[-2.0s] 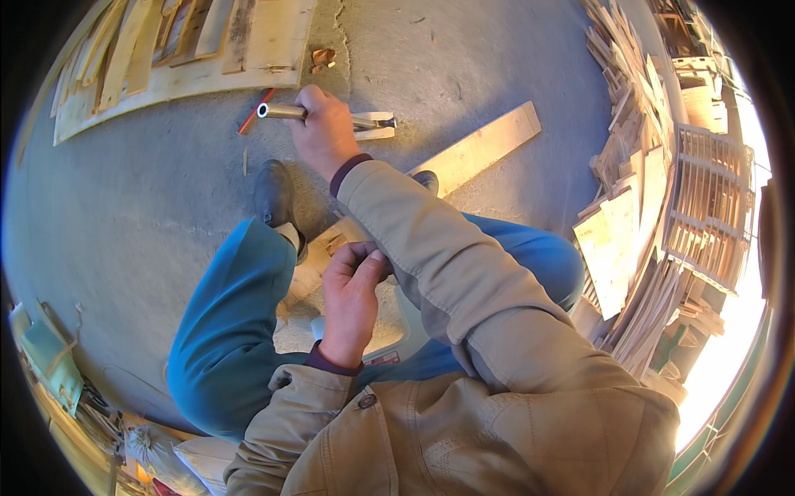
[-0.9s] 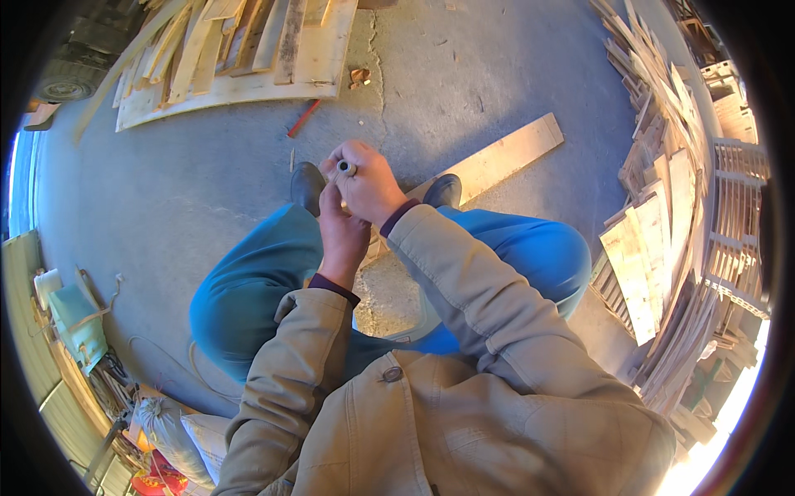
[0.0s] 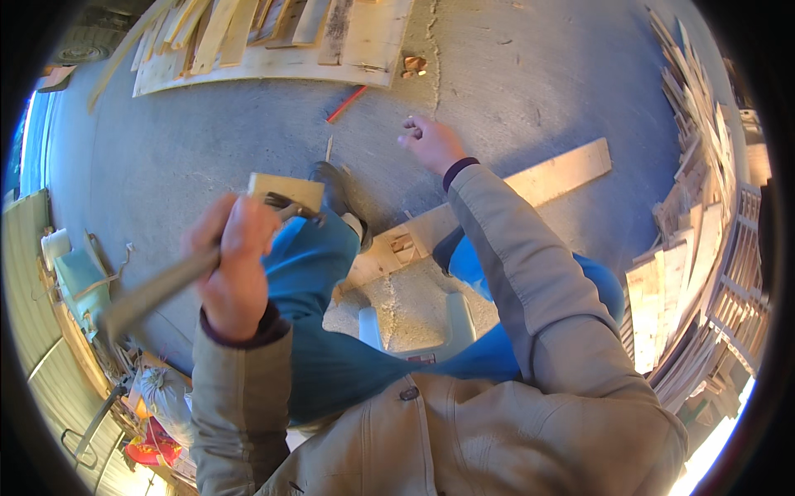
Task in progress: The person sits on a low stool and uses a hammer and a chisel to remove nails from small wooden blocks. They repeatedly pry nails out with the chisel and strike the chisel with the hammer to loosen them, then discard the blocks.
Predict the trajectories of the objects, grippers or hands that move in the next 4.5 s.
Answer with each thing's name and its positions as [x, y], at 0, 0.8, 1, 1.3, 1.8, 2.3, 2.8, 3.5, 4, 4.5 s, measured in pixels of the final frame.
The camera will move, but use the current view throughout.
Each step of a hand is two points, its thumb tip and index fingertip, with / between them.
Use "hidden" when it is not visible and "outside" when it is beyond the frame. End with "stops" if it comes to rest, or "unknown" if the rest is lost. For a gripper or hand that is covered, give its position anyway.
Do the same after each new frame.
steel claw hammer: [236, 248] [223, 184] [219, 187] [218, 189] [219, 215] [342, 196] [369, 182] [366, 183] [382, 186] [355, 185]
red chisel: [347, 103] [347, 103] [368, 116] [399, 125] [425, 156] [560, 193] [592, 225] [471, 205] [439, 213] [442, 210]
small wooden block: [286, 192] [260, 151] [253, 157] [250, 163] [262, 164] [375, 199] [414, 191] [405, 190] [407, 190] [404, 184]
left hand: [245, 199]/[259, 236] [193, 186]/[209, 225] [197, 199]/[209, 228] [198, 196]/[212, 230] [224, 187]/[240, 218] [328, 148]/[336, 184] [334, 147]/[348, 170] [348, 152]/[361, 167] [376, 158]/[380, 175] [314, 163]/[330, 176]
right hand: [401, 140]/[406, 128] [350, 128]/[350, 106] [360, 135]/[367, 127] [392, 144]/[402, 138] [431, 174]/[431, 171] [533, 209]/[538, 192] [559, 231]/[564, 217] [463, 220]/[466, 211] [437, 222]/[440, 217] [436, 218]/[441, 214]

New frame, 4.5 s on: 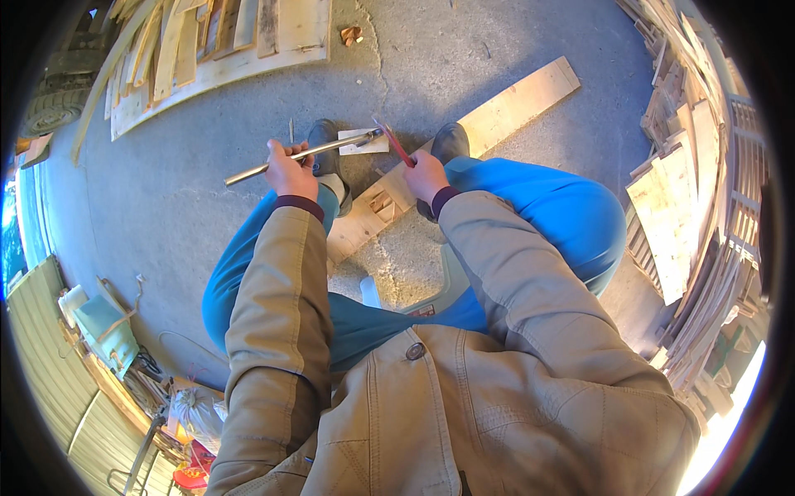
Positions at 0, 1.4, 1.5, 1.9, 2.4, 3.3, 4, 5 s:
steel claw hammer: [313, 151] [362, 221] [379, 203] [376, 208] [368, 181] [364, 181] [344, 181] [350, 176]
red chisel: [404, 155] [372, 156] [375, 152] [370, 159] [373, 156] [371, 169] [382, 154] [396, 147]
left hand: [271, 141]/[287, 149] [374, 225]/[361, 197] [378, 240]/[371, 211] [390, 231]/[400, 245] [376, 199]/[392, 217] [374, 201]/[387, 215] [368, 198]/[365, 185] [387, 197]/[383, 195]
right hand: [405, 167]/[410, 163] [355, 167]/[349, 181] [361, 167]/[356, 179] [364, 175]/[368, 186] [369, 176]/[375, 185] [367, 185]/[371, 190] [375, 175]/[375, 179] [392, 171]/[398, 176]

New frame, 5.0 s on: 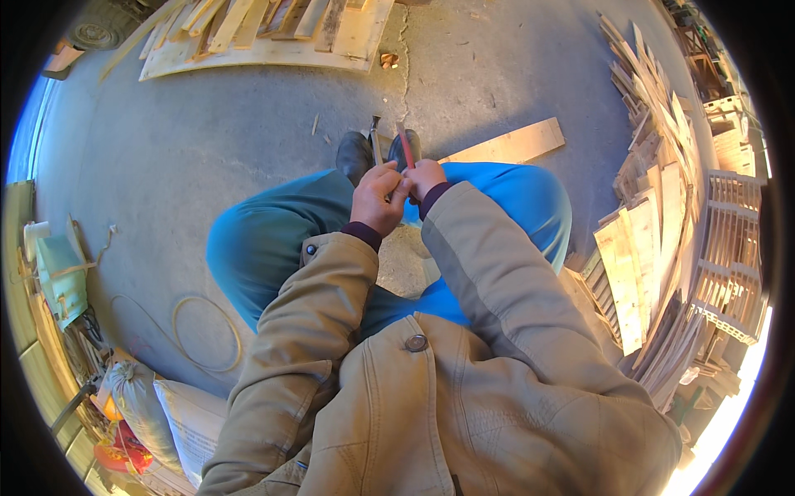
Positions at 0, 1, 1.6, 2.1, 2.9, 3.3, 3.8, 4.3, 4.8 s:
steel claw hammer: [379, 155] [371, 148] [369, 143] [369, 140] [367, 124] [368, 117] [376, 120] [380, 113] [383, 109]
red chisel: [409, 155] [387, 176] [382, 176] [380, 182] hidden hidden hidden [376, 176] [373, 180]
left hand: [405, 179]/[401, 178] [405, 169]/[395, 181] [400, 172]/[392, 181] [399, 169]/[392, 177] [393, 131]/[386, 148] [397, 128]/[385, 146] [389, 130]/[387, 136] [367, 117]/[373, 139] [371, 115]/[376, 132]
right hand: [401, 174]/[404, 180] [405, 216]/[417, 217] [385, 220]/[396, 225] [380, 208]/[390, 215] [390, 194]/[396, 204] [381, 189]/[385, 200] [381, 191]/[384, 202] [378, 191]/[382, 204] [372, 194]/[377, 206]

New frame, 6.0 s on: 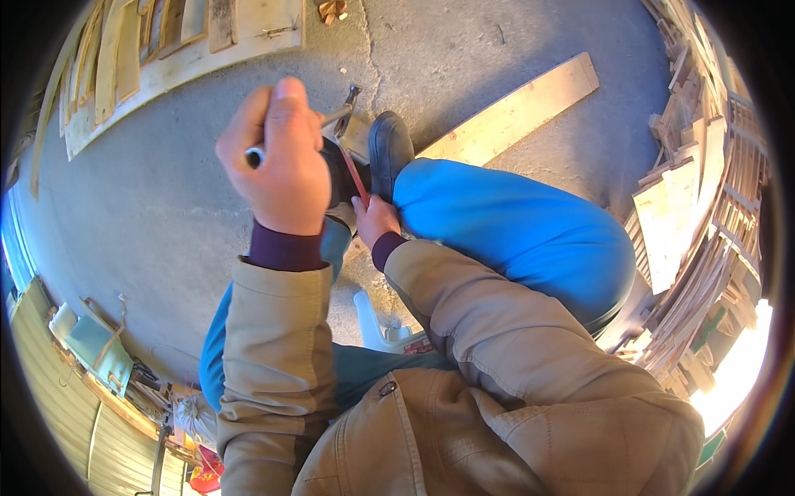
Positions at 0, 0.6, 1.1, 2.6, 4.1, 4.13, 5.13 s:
steel claw hammer: [323, 122] [319, 128] [315, 130] [313, 142] [318, 125] [318, 124] [268, 221]
red chisel: [358, 181] [356, 175] [344, 171] [348, 172] [332, 177] [326, 186] [361, 190]
left hand: [289, 86]/[303, 132] [253, 96]/[268, 147] [261, 98]/[276, 144] [251, 160]/[277, 198] [281, 117]/[294, 128] [283, 123]/[296, 132] [198, 272]/[227, 256]
right hand: [355, 198]/[364, 207] [354, 192]/[364, 203] [345, 186]/[347, 204] [346, 188]/[354, 203] [336, 200]/[343, 209] [330, 209]/[337, 216] [347, 205]/[363, 217]

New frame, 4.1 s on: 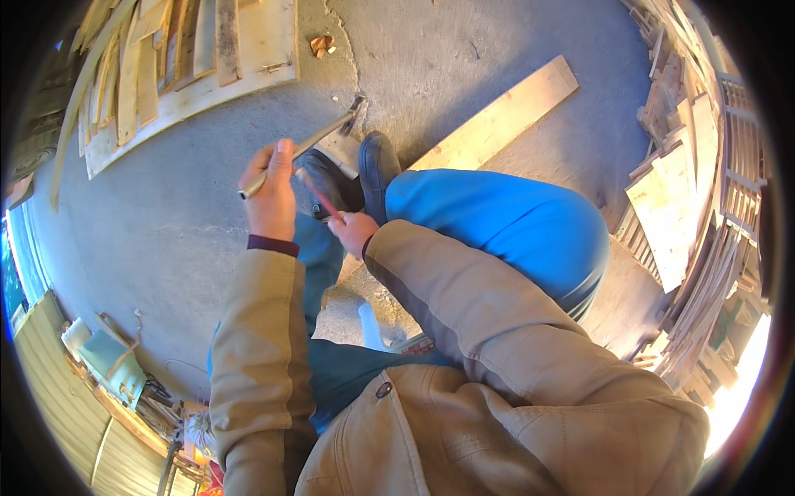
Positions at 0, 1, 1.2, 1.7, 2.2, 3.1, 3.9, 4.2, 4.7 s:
steel claw hammer: [308, 143] [268, 220] [295, 267] [410, 264] [373, 306] [384, 227] [383, 210] [390, 170] [374, 161]
red chisel: [325, 202] [350, 199] [338, 259] [383, 251] [330, 295] [304, 286] [308, 273] [317, 265] [319, 268]
left hand: [279, 142]/[291, 150] [209, 265]/[233, 251] [236, 303]/[263, 291] [377, 340]/[345, 315] [343, 309]/[360, 298] [311, 285]/[321, 283] [316, 277]/[326, 275] [330, 273]/[341, 270] [330, 279]/[338, 274]
right hand: [329, 222]/[337, 229] [337, 211]/[355, 225] [330, 235]/[331, 258] [386, 256]/[361, 269] [369, 324]/[359, 318] [373, 253]/[383, 245] [380, 228]/[388, 235] [395, 188]/[402, 164] [385, 183]/[397, 181]

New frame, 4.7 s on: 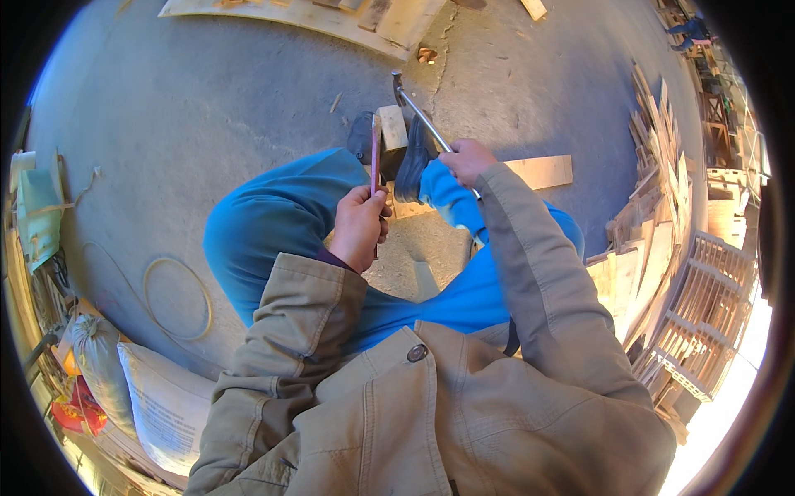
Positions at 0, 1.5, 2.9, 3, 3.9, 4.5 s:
steel claw hammer: [441, 140] [417, 144] [404, 153] [400, 155] [408, 154] [397, 161]
red chisel: [375, 180] [410, 181] [394, 176] [386, 179] [412, 190] [364, 171]
left hand: [381, 192]/[386, 194] [432, 181]/[435, 190] [414, 186]/[419, 190] [404, 186]/[412, 187] [428, 203]/[434, 208] [383, 172]/[391, 174]
right hand: [441, 157]/[446, 163] [412, 155]/[416, 164] [392, 138]/[394, 148] [390, 135]/[395, 146] [388, 102]/[391, 102] [402, 102]/[406, 105]

